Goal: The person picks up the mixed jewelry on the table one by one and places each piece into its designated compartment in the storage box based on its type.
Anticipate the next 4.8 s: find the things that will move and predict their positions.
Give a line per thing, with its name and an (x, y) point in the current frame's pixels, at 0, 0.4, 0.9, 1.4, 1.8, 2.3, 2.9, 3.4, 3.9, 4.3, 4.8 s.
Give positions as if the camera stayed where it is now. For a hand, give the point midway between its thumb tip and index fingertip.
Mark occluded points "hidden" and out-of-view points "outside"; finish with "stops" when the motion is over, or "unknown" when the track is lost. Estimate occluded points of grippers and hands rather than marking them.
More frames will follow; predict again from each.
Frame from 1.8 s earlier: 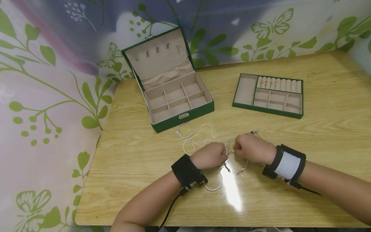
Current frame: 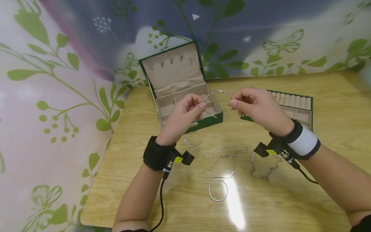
thin twisted silver open bangle: (219, 103) (193, 90) (171, 84) (169, 104) (169, 110) stops
left hand: (203, 106) (168, 104) (161, 116) (159, 120) (159, 121) (160, 121) (162, 119) (166, 115) (209, 175) (214, 196) (214, 195)
right hand: (228, 104) (204, 89) (177, 83) (174, 97) (173, 103) (173, 103) (183, 100) (205, 113) (227, 171) (228, 186) (226, 186)

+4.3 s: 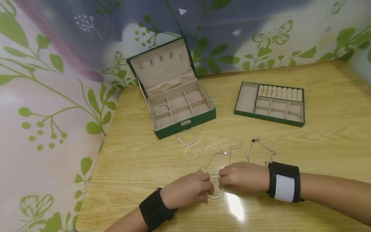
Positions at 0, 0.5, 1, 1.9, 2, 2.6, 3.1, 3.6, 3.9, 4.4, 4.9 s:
plain round silver bangle: (214, 186) (214, 186) (214, 183) (217, 135) (217, 127) (216, 108) (210, 103) (192, 78) (183, 73) (173, 95) (180, 101)
left hand: (208, 194) (209, 193) (208, 188) (206, 140) (207, 132) (202, 113) (197, 109) (149, 108) (153, 116) (154, 120) (154, 120)
right hand: (222, 183) (220, 184) (220, 179) (226, 131) (227, 122) (229, 110) (221, 104) (201, 78) (190, 74) (179, 88) (185, 94)

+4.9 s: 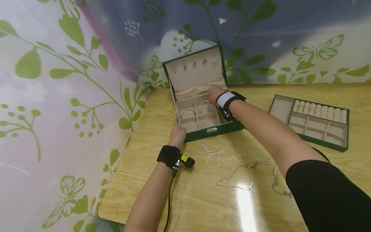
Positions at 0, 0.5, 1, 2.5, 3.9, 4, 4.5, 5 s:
adjustable silver bangle with overlapping band: (210, 144) (210, 144) (210, 144) (211, 143) (213, 131) (213, 128) (217, 114) (221, 102)
left hand: (181, 123) (180, 123) (179, 123) (205, 148) (206, 134) (206, 131) (207, 116) (211, 108)
right hand: (211, 101) (210, 102) (210, 100) (217, 141) (220, 129) (221, 126) (228, 111) (233, 106)

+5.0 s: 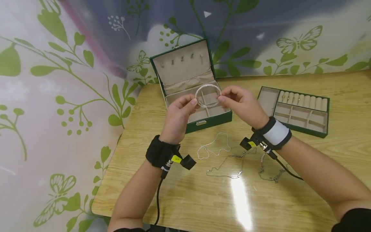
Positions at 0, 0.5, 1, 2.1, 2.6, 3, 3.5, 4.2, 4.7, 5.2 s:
adjustable silver bangle with overlapping band: (208, 96) (208, 93) (204, 86) (208, 90) (211, 95) stops
left hand: (197, 102) (198, 99) (189, 95) (172, 116) (170, 118) (169, 118) (170, 117) (171, 117) (172, 112) (211, 140)
right hand: (218, 99) (218, 96) (213, 88) (214, 87) (212, 90) (213, 90) (214, 90) (217, 91) (233, 100) (231, 133)

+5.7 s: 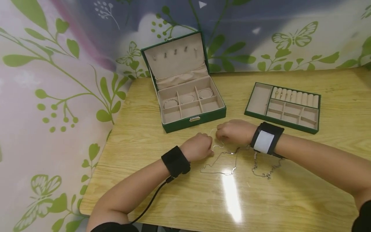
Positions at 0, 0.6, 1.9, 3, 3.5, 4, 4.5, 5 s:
thin bright silver chain necklace: (214, 142) (214, 141) (207, 133) (200, 96) (195, 86) (176, 77) (173, 74) (161, 76)
left hand: (210, 150) (206, 150) (193, 128) (177, 86) (170, 85) (158, 84) (154, 95) (161, 113)
right hand: (221, 140) (222, 138) (219, 121) (219, 78) (210, 68) (180, 56) (163, 54) (156, 53)

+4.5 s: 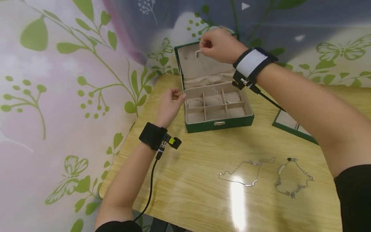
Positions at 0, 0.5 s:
thin bright silver chain necklace: (204, 74) (190, 75)
left hand: (184, 93) (186, 112)
right hand: (201, 54) (190, 52)

